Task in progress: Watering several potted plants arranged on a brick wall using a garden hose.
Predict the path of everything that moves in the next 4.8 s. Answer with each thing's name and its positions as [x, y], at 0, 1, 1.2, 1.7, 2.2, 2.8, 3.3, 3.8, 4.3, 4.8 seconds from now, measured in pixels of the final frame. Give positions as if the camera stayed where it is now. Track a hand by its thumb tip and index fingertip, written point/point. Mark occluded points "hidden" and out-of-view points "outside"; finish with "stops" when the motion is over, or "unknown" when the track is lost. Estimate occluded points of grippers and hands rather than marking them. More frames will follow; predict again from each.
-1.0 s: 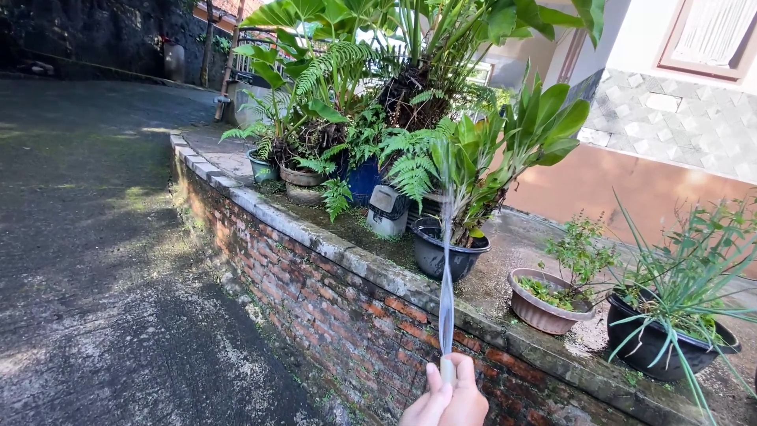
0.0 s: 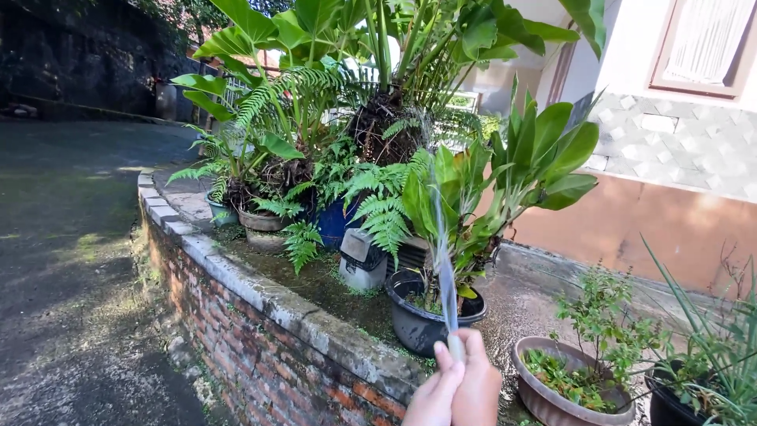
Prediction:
pale yellowish garden hose: [455, 347] [443, 258] [456, 254] [514, 251] [496, 259] [396, 306] [338, 380] [312, 420] outside outside
left hand: [459, 358]/[467, 369] [447, 263]/[461, 281] [460, 258]/[481, 273] [525, 256]/[548, 277] [506, 264]/[534, 300] [401, 309]/[425, 333] [342, 384]/[361, 413] outside outside outside
right hand: [441, 345]/[450, 346] [429, 261]/[441, 260] [442, 257]/[451, 255] [500, 257]/[506, 255] [477, 265]/[489, 267] [381, 314]/[391, 313] [325, 388]/[332, 393] [302, 422]/[308, 424] outside outside

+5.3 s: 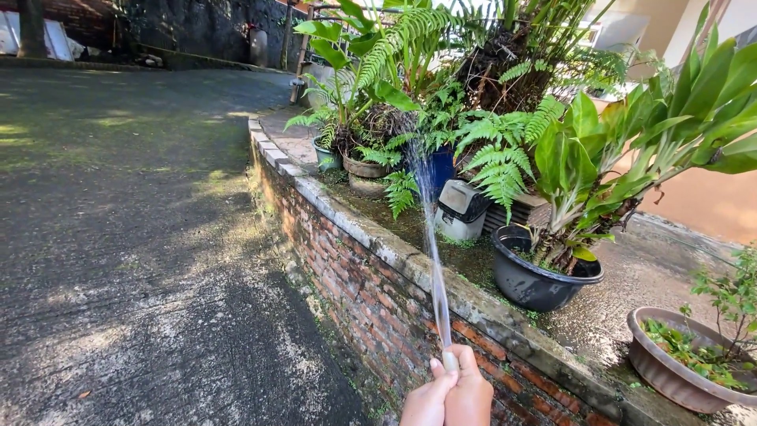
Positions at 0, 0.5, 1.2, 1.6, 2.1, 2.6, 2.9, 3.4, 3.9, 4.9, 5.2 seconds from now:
pale yellowish garden hose: [450, 361] [451, 366] [469, 367] [486, 373] [483, 370] [469, 365] [462, 364] [445, 357] [424, 347] [449, 326] [466, 323]
left hand: [456, 372]/[466, 389] [458, 375]/[468, 391] [473, 376]/[480, 398] [491, 383]/[499, 403] [488, 380]/[495, 401] [476, 374]/[485, 394] [468, 371]/[479, 390] [452, 362]/[463, 380] [429, 353]/[441, 369] [453, 331]/[466, 351] [467, 341]/[476, 364]
right hand: [439, 365]/[441, 365] [438, 367]/[444, 371] [455, 366]/[462, 367] [472, 370]/[478, 373] [468, 370]/[476, 371] [455, 366]/[462, 366] [448, 365]/[454, 365] [433, 361]/[439, 361] [412, 350]/[417, 354] [435, 324]/[437, 329] [451, 319]/[454, 323]

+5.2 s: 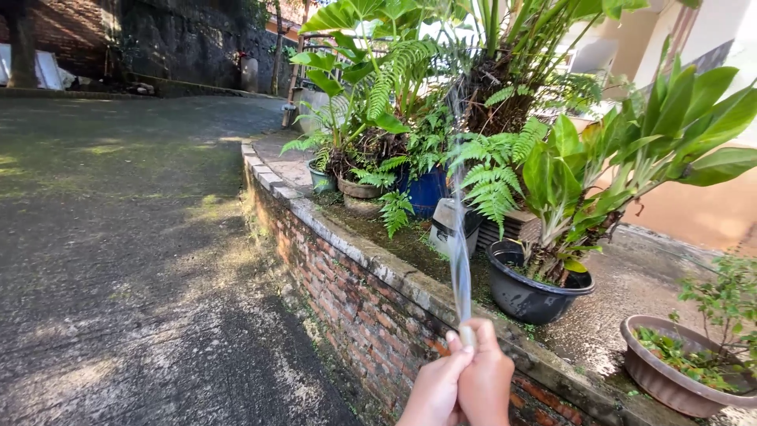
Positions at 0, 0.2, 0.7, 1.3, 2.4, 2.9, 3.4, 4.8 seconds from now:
pale yellowish garden hose: [467, 336] [479, 342] [559, 306] [583, 304] outside outside outside [556, 364]
left hand: [469, 354]/[479, 377] [481, 352]/[490, 373] [552, 295]/[583, 343] [560, 336]/[592, 369] [628, 403]/outside outside [660, 411]/outside [552, 419]/outside
right hand: [452, 334]/[455, 338] [465, 342]/[472, 345] [541, 302]/[552, 300] [562, 302]/[577, 298] [645, 334]/[655, 340] [629, 340]/[639, 342] [662, 335]/[677, 342] [548, 358]/[551, 347]

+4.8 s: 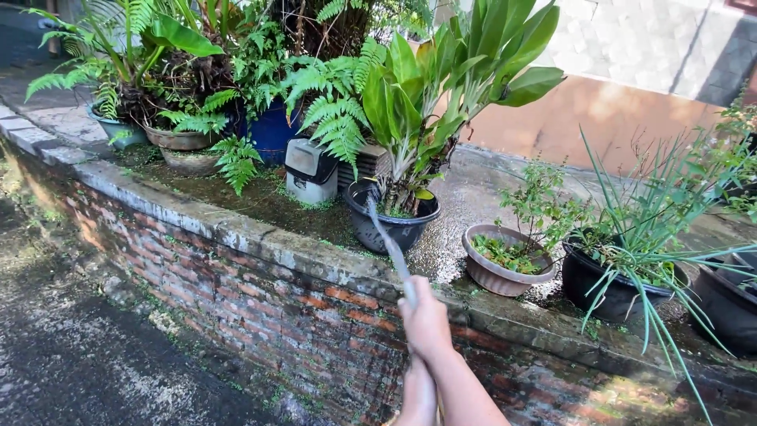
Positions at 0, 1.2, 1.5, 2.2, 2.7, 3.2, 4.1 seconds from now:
pale yellowish garden hose: [412, 298] [529, 256] [512, 266] [494, 258] [491, 259] [475, 248] [452, 262]
left hand: [413, 347]/[433, 352] [380, 216]/[382, 213] [427, 213]/[418, 212] [518, 293]/[518, 305] [487, 291]/[504, 328] [471, 267]/[485, 311] [453, 276]/[466, 322]
right hand: [404, 299]/[406, 287] [494, 154]/[508, 133] [482, 163]/[500, 141] [461, 143]/[470, 133] [447, 149]/[459, 136] [466, 132]/[476, 120] [420, 178]/[429, 167]

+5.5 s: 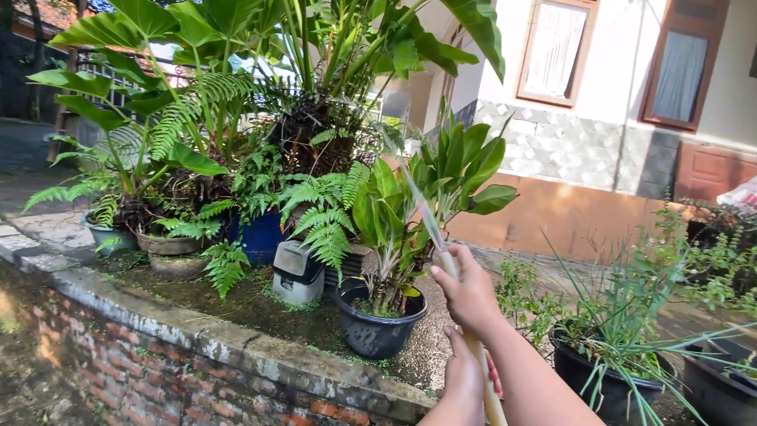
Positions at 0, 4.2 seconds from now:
pale yellowish garden hose: [473, 343] [312, 425]
left hand: [443, 325]/[485, 367] outside
right hand: [432, 268]/[439, 261] outside/[301, 417]

